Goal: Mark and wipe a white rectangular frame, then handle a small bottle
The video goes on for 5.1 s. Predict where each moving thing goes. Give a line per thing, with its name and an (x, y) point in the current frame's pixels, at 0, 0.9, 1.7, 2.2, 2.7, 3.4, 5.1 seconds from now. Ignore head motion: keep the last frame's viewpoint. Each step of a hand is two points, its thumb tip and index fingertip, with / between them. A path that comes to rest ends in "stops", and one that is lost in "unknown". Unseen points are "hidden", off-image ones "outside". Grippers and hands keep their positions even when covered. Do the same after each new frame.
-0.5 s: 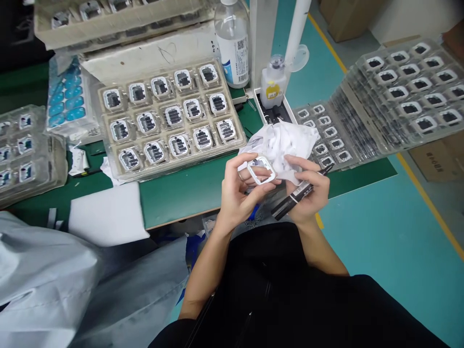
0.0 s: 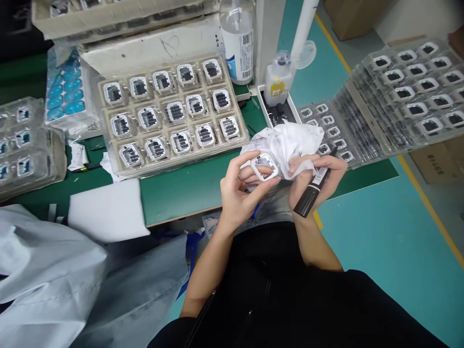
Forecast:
black marker pen: (313, 189) (297, 187) (307, 188) (309, 184) (313, 190) (287, 188) hidden
left hand: (280, 184)/(258, 155) (273, 177)/(264, 157) (277, 179)/(262, 157) (277, 180)/(264, 158) (277, 178)/(263, 158) (268, 179)/(269, 159) (278, 188)/(260, 162)
right hand: (301, 167)/(308, 164) (271, 170)/(277, 167) (290, 173)/(298, 182) (293, 171)/(302, 170) (292, 170)/(294, 168) (265, 173)/(264, 176) unknown

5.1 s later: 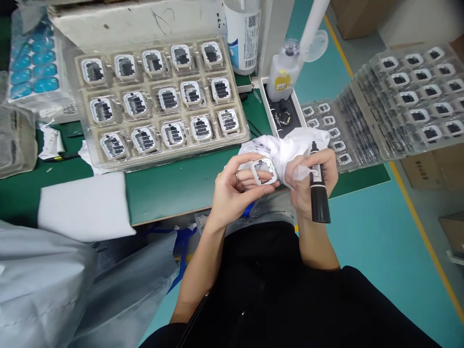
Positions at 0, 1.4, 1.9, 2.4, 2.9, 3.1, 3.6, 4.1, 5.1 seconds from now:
white rectangular frame: (264, 172) (259, 171) (258, 171) (249, 172) (250, 166) (253, 166) (235, 162) (150, 88) (167, 98)
black marker pen: hidden (287, 175) (287, 176) (288, 174) (288, 173) (288, 175) (266, 167) (295, 179) (249, 77)
stained white wiping cloth: hidden (284, 149) (285, 148) (286, 149) (287, 149) (287, 149) (284, 148) (269, 159) (269, 159)
left hand: (278, 191)/(260, 162) (278, 193)/(254, 160) (274, 187)/(252, 162) (266, 184)/(241, 162) (267, 177)/(244, 155) (271, 179)/(247, 154) (251, 174)/(228, 149) (168, 100)/(152, 74) (235, 175)/(236, 169)

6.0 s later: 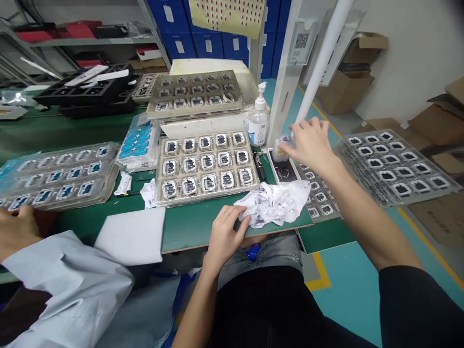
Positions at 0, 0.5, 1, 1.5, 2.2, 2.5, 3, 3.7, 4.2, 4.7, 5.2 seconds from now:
small plastic bottle with yellow label: (282, 149) (281, 149) (283, 148) (282, 148) (241, 210) (239, 215) (238, 221) (235, 218) (240, 220) (237, 219) (236, 217)
clear pump cap with flip lid: (286, 139) (286, 139) (286, 139) (287, 139) (241, 203) (240, 213) (239, 220) (226, 216) (229, 220) (228, 222) (232, 216)
left hand: (247, 216)/(249, 212) (248, 216)/(249, 212) (249, 216)/(251, 212) (249, 216)/(250, 212) (265, 214)/(238, 185) (250, 219)/(239, 197) (251, 227)/(243, 209) (248, 224)/(236, 204) (251, 226)/(240, 202) stops
right hand: (277, 143)/(288, 135) (281, 142)/(302, 127) (279, 141)/(298, 124) (280, 141)/(302, 123) (237, 208)/(248, 166) (236, 220)/(244, 205) (237, 230)/(246, 216) (227, 222)/(222, 184) (228, 229)/(226, 184) (237, 231)/(223, 191) (235, 234)/(239, 190)

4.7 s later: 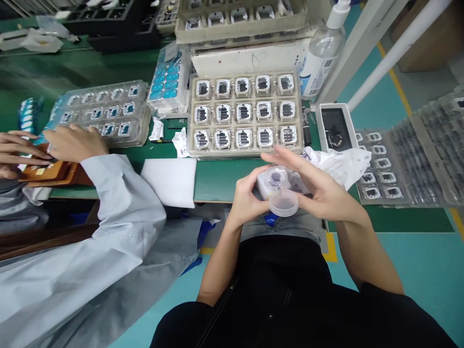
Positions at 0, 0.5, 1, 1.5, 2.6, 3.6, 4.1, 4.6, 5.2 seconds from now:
clear pump cap with flip lid: (278, 182) (281, 178) (282, 181) (280, 178) (306, 175) (318, 180) hidden hidden (276, 177)
left hand: (289, 199)/(276, 170) (287, 196)/(275, 167) (284, 193)/(277, 167) (286, 195)/(278, 168) (290, 199)/(278, 170) (290, 207)/(275, 168) (291, 204)/(276, 167) (289, 199)/(274, 166) (281, 190)/(272, 165)
right hand: (277, 196)/(269, 146) (271, 199)/(289, 148) (263, 190)/(303, 154) (270, 188)/(304, 147) (299, 198)/(337, 133) (304, 202)/(344, 135) unknown

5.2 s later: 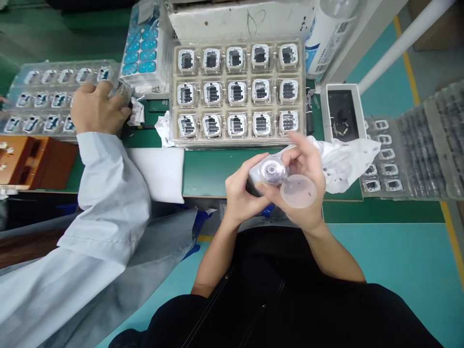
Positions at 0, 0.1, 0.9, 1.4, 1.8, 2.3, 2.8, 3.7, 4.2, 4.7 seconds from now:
clear pump cap with flip lid: (274, 172) (273, 173) (272, 174) (274, 179) (277, 182) (267, 177) (270, 172) (260, 185) (265, 163) (260, 162)
left hand: (279, 184)/(269, 157) (278, 184)/(269, 158) (278, 186)/(270, 162) (287, 198)/(275, 163) (288, 202)/(275, 164) (280, 193)/(270, 164) (282, 192)/(271, 159) (286, 189)/(271, 163) (280, 185)/(270, 164) (287, 186)/(271, 167)
right hand: (252, 188)/(279, 139) (250, 188)/(265, 156) (251, 193)/(269, 159) (279, 189)/(277, 162) (279, 189)/(272, 147) (262, 191)/(264, 160) (257, 190)/(268, 145) (265, 192)/(260, 183) (254, 173)/(274, 162) (283, 189)/(266, 177)

